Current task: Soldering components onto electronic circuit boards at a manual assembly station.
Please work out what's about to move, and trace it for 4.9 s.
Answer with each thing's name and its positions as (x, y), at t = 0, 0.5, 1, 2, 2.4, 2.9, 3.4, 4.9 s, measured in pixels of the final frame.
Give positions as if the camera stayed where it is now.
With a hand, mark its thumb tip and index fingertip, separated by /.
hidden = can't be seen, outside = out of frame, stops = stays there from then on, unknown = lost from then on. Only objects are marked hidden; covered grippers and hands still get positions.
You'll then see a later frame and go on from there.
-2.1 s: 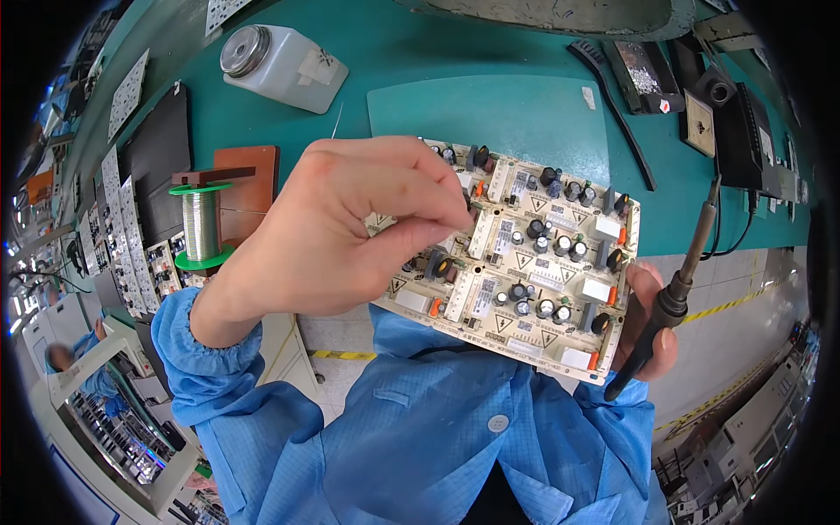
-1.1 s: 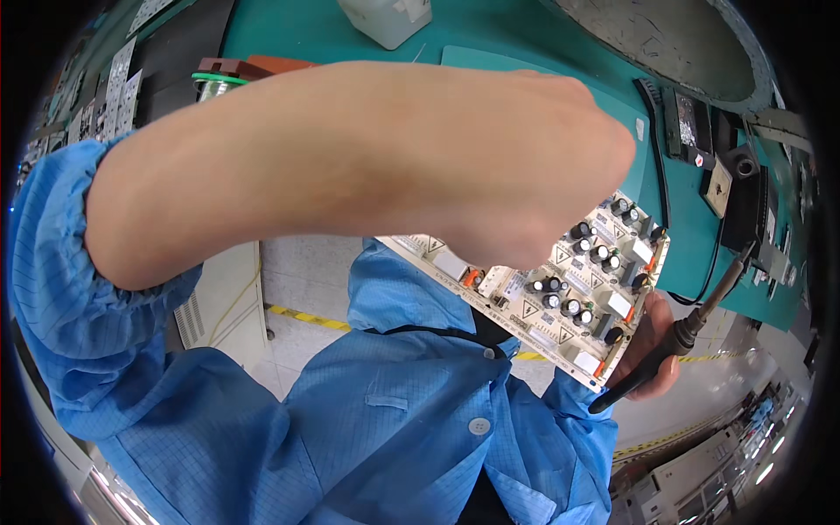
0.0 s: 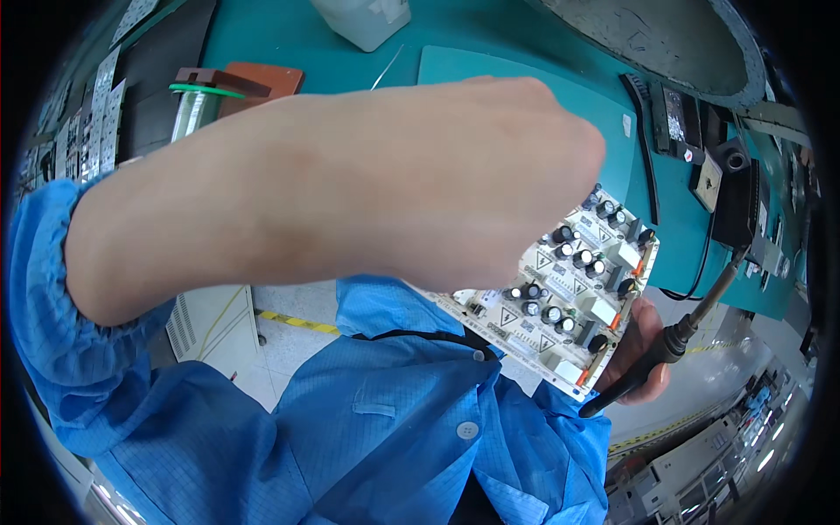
white circuit board panel: (509, 260) (508, 253) (500, 252) (508, 236) (485, 242) (489, 253) (255, 123) (269, 252)
black-handled soldering iron: (672, 341) (671, 347) (670, 347) (659, 350) (641, 370) (607, 383) (659, 336) (511, 124)
left hand: (454, 212)/(440, 201) (476, 208)/(494, 213) (468, 209)/(483, 211) (435, 303)/(468, 221) (409, 267)/(433, 218) (452, 277)/(425, 212) (281, 258)/(262, 168) (254, 312)/(266, 230)
right hand: (654, 397)/(640, 326) (648, 380)/(643, 317) (614, 376)/(644, 344) (602, 374)/(635, 328) (552, 359)/(613, 407) (540, 405)/(565, 421) (559, 355)/(652, 375) (523, 128)/(502, 102)

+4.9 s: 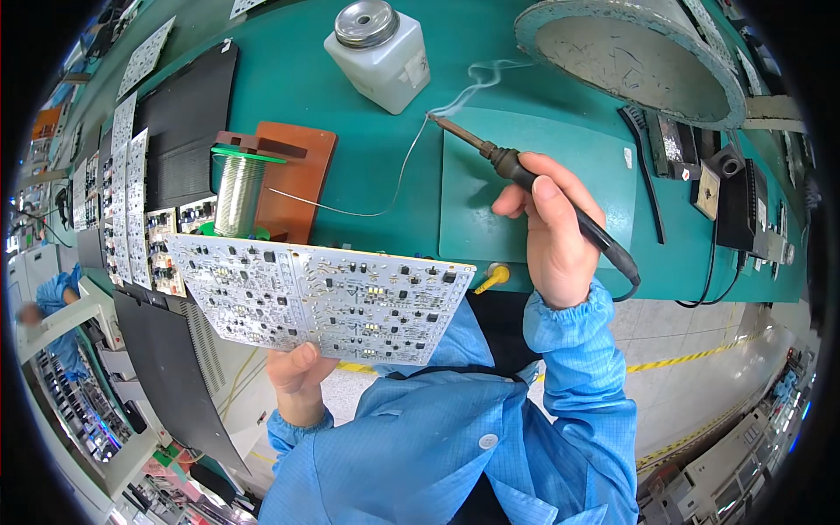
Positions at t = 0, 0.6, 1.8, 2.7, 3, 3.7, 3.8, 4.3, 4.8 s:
white circuit board panel: (312, 302) (490, 223) (515, 232) (613, 331) (596, 256) (536, 220) stops
black-handled soldering iron: (525, 177) (633, 358) (709, 316) (746, 283) (713, 269) (694, 252) (708, 241) (650, 266) (599, 277)
strand of solder wire: (381, 213) (381, 213) (381, 213) (381, 213) (381, 213) (381, 213) (381, 213) (360, 212) (367, 210)
left hand: (302, 357)/(308, 282) (475, 309)/(487, 230) (512, 320)/(525, 278) (546, 328)/(589, 333) (480, 307)/(493, 212) (420, 201)/(401, 189) (402, 180)/(393, 171) (480, 247)/(490, 232) (487, 243)/(495, 228)
right hand: (536, 181)/(515, 156) (645, 416)/(644, 376) (693, 400)/(726, 336) (726, 303)/(747, 279) (703, 270)/(717, 256) (669, 275)/(703, 245) (689, 255)/(716, 229) (665, 320)/(656, 274) (614, 306)/(609, 290)

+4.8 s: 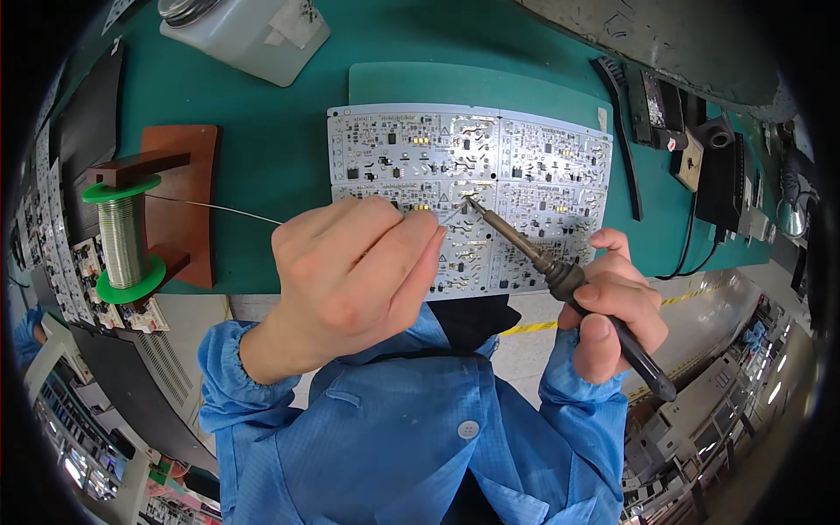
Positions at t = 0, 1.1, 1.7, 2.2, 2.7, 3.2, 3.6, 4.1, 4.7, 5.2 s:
black-handled soldering iron: (567, 282) (580, 274) (583, 278) (573, 264) (572, 263) (670, 201) (573, 292) (555, 286) (636, 223) (629, 214)
strand of solder wire: (262, 218) (264, 212) (265, 214) (263, 205) (264, 204) (188, 234) (208, 239) stops
left hand: (420, 236)/(426, 221) (420, 222)/(430, 214) (418, 226)/(431, 218) (418, 209)/(432, 202) (422, 213)/(432, 202) (282, 180)/(303, 149) (331, 189)/(325, 179) (334, 189)/(326, 180) (332, 184)/(325, 174) (331, 180)/(329, 171)
right hand: (585, 326)/(578, 295) (613, 316)/(596, 280) (612, 319)/(597, 284) (599, 304)/(585, 272) (602, 301)/(588, 269) (662, 209)/(682, 184) (576, 337)/(577, 303) (556, 324)/(560, 295) (597, 227)/(641, 204) (595, 222)/(633, 196)

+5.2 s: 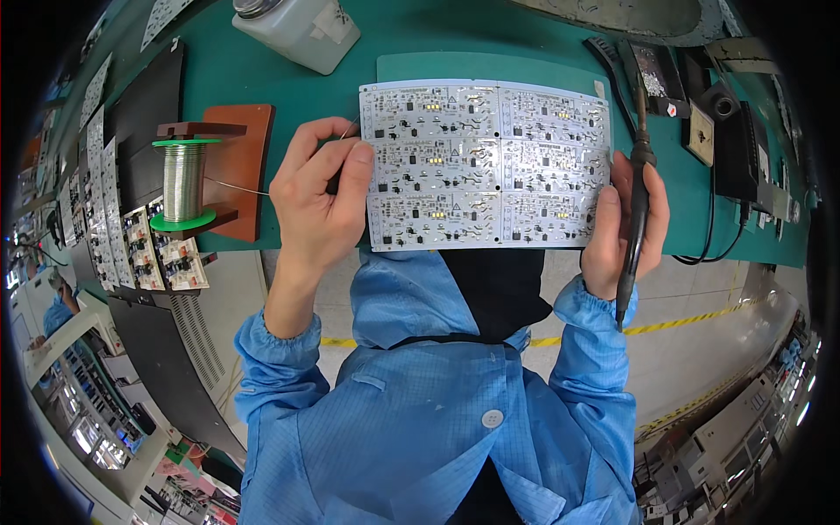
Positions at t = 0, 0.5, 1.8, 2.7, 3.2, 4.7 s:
black-handled soldering iron: (640, 181) (599, 218) (546, 207) (669, 179) (692, 192) (471, 283)
strand of solder wire: (257, 192) (259, 204) (278, 214) (267, 209) (271, 211) (276, 205)
left hand: (365, 150)/(364, 145) (355, 213)/(359, 210) (400, 236)/(397, 225) (394, 231)/(396, 222) (364, 248)/(368, 234) (380, 227)/(377, 219)
right hand: (609, 192)/(642, 163) (611, 272)/(604, 227) (587, 242)/(558, 209) (654, 173)/(673, 147) (683, 201)/(699, 175) (468, 331)/(459, 301)

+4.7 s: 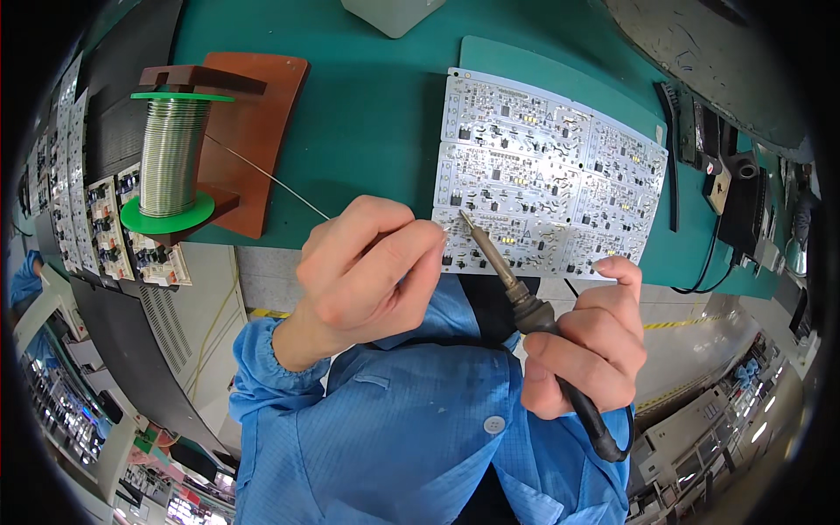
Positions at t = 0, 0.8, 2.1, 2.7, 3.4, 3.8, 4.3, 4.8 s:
black-handled soldering iron: (534, 318) (542, 316) (538, 303) (550, 309) (702, 257) (700, 230) (586, 296) (555, 277)
strand of solder wire: (295, 194) (276, 210) (280, 199) (270, 204) (276, 188) (292, 182) (287, 176) (291, 172)
left hand: (424, 236)/(434, 231) (407, 249)/(414, 246) (413, 234)/(419, 232) (411, 229)/(414, 219) (414, 198)/(422, 187) (423, 203)/(421, 194) (422, 206)/(418, 203) (437, 193)/(436, 190)
right hand: (524, 364)/(525, 337) (542, 355)/(549, 339) (539, 342)/(549, 320) (549, 344)/(559, 323) (705, 297)/(712, 253) (695, 230)/(710, 206) (574, 338)/(577, 319) (540, 326)/(541, 299)

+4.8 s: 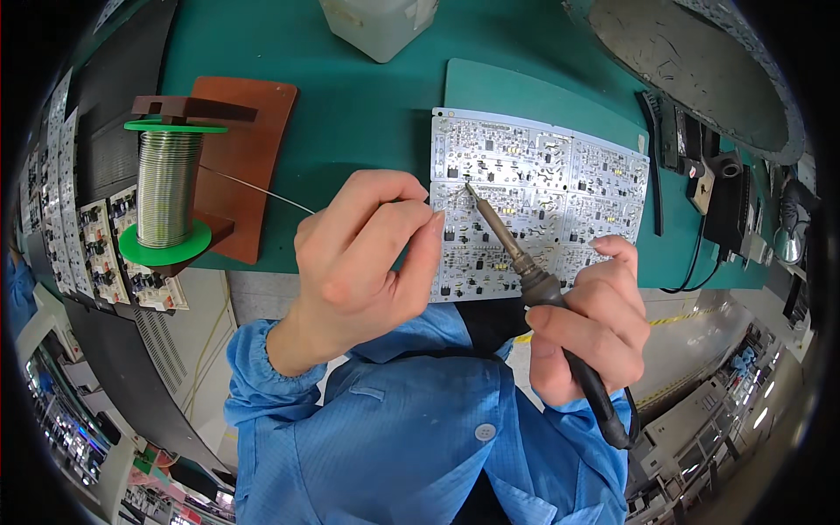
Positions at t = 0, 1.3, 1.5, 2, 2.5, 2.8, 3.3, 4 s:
black-handled soldering iron: (542, 291) (543, 279) (542, 278) (543, 286) (537, 286) (544, 286) (579, 262) (556, 216)
strand of solder wire: (283, 199) (281, 198) (281, 200) (277, 208) (280, 206) (278, 207) (264, 193) (271, 161)
left hand: (426, 215)/(424, 213) (419, 212)/(417, 210) (417, 216)/(414, 214) (401, 225)/(404, 223) (412, 219)/(412, 214) (404, 224)/(409, 214) (418, 198)/(421, 188) (424, 151)/(434, 143)
right hand: (529, 338)/(529, 313) (542, 319)/(546, 296) (541, 320)/(543, 296) (546, 327)/(546, 300) (540, 325)/(543, 297) (547, 329)/(549, 299) (583, 305)/(589, 276) (554, 249)/(562, 222)

